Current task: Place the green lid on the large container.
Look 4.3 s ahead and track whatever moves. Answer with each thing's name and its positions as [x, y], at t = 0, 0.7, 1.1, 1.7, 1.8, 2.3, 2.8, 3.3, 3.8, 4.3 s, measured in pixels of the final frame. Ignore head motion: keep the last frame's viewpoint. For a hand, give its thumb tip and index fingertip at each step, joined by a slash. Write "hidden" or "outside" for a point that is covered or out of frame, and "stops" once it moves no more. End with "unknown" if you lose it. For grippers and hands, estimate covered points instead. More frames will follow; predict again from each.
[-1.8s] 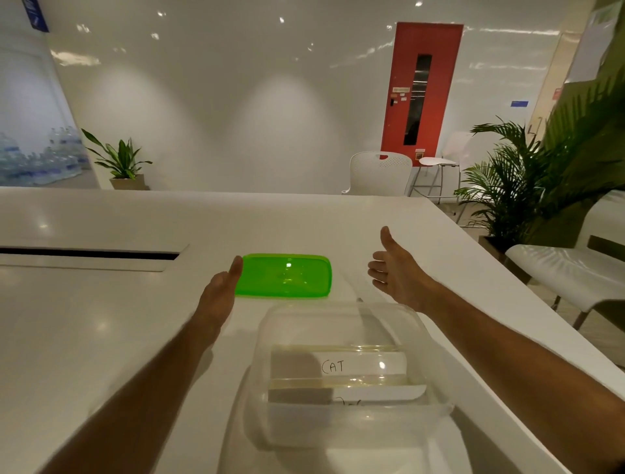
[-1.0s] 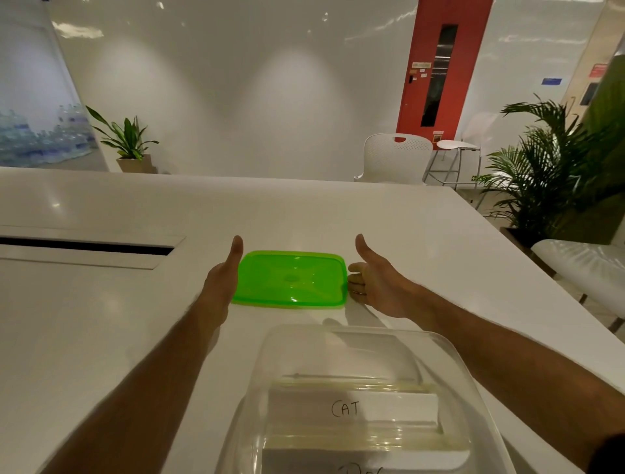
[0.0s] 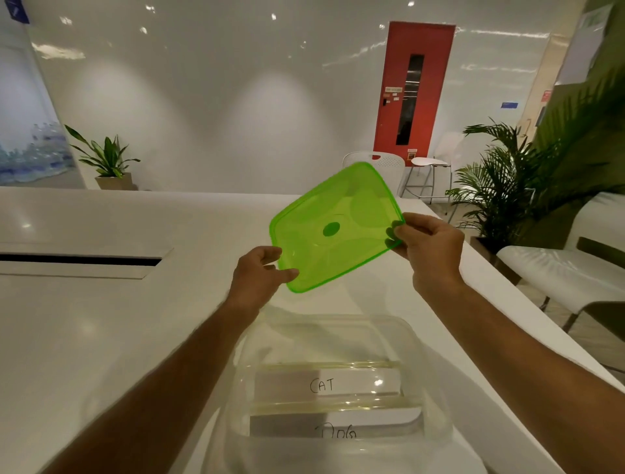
green plastic lid: [334, 229] [354, 228] [357, 255] [345, 316] [344, 335] [338, 370] stops
large clear plastic container: [334, 393] [334, 393] [334, 393] [334, 393] [334, 393] [334, 393] [337, 406] stops
left hand: [297, 272]/[281, 254] [323, 219]/[329, 219] [290, 249]/[301, 243] [269, 299]/[279, 294] [268, 314]/[277, 310] [264, 347]/[272, 345] [267, 354]/[275, 352] [272, 326]/[272, 334] [265, 302]/[267, 320] [269, 307]/[269, 329]
right hand: [394, 230]/[399, 219] [339, 260]/[344, 242] [387, 239]/[409, 220] [404, 301]/[407, 277] [405, 316]/[409, 288] [399, 350]/[408, 318] [401, 339]/[405, 323] [394, 322]/[392, 320] [388, 308]/[385, 323] [391, 316]/[388, 329]

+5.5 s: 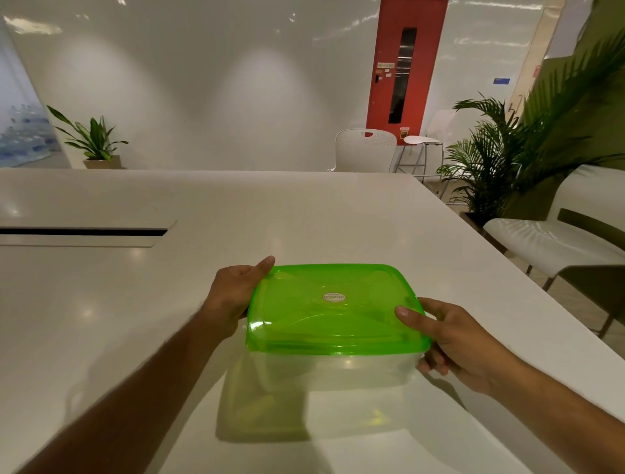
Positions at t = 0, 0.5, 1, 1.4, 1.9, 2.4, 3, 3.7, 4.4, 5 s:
green plastic lid: [336, 308] [336, 307] [336, 306] [336, 304] [338, 292] [338, 286] stops
large clear plastic container: [336, 342] [336, 342] [336, 341] [335, 338] [336, 324] [338, 316] stops
left hand: [272, 259]/[271, 283] [282, 302]/[272, 290] [276, 340]/[280, 299] [277, 344]/[272, 286] [282, 308]/[258, 350] [282, 310]/[256, 335] [280, 260]/[273, 287] [333, 275]/[321, 248] [331, 276]/[320, 248] [304, 260]/[280, 246]
right hand: [398, 312]/[392, 306] [401, 306]/[397, 298] [402, 305]/[397, 299] [402, 304]/[397, 296] [401, 292]/[395, 290] [398, 286]/[393, 285] [396, 266]/[397, 281] [336, 282]/[353, 247] [339, 281]/[349, 251] [384, 255]/[395, 250]

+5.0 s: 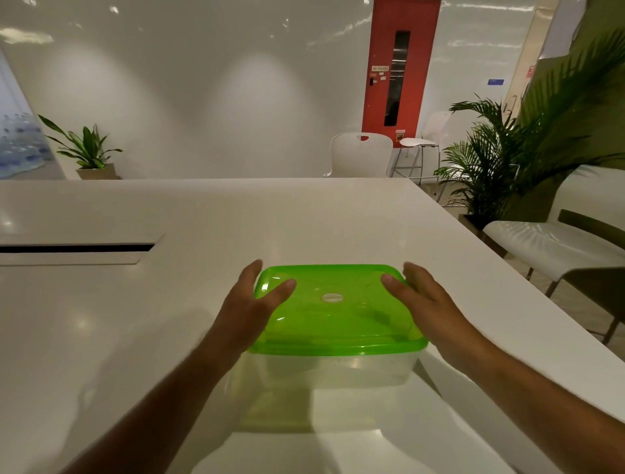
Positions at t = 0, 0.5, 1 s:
green plastic lid: [337, 308] [354, 292] [381, 261]
large clear plastic container: [337, 341] [354, 322] [381, 286]
left hand: [295, 282]/[270, 264] [298, 253]/[295, 259] [333, 226]/[336, 244]
right hand: [383, 276]/[394, 266] [414, 259]/[395, 267] [434, 226]/[416, 236]

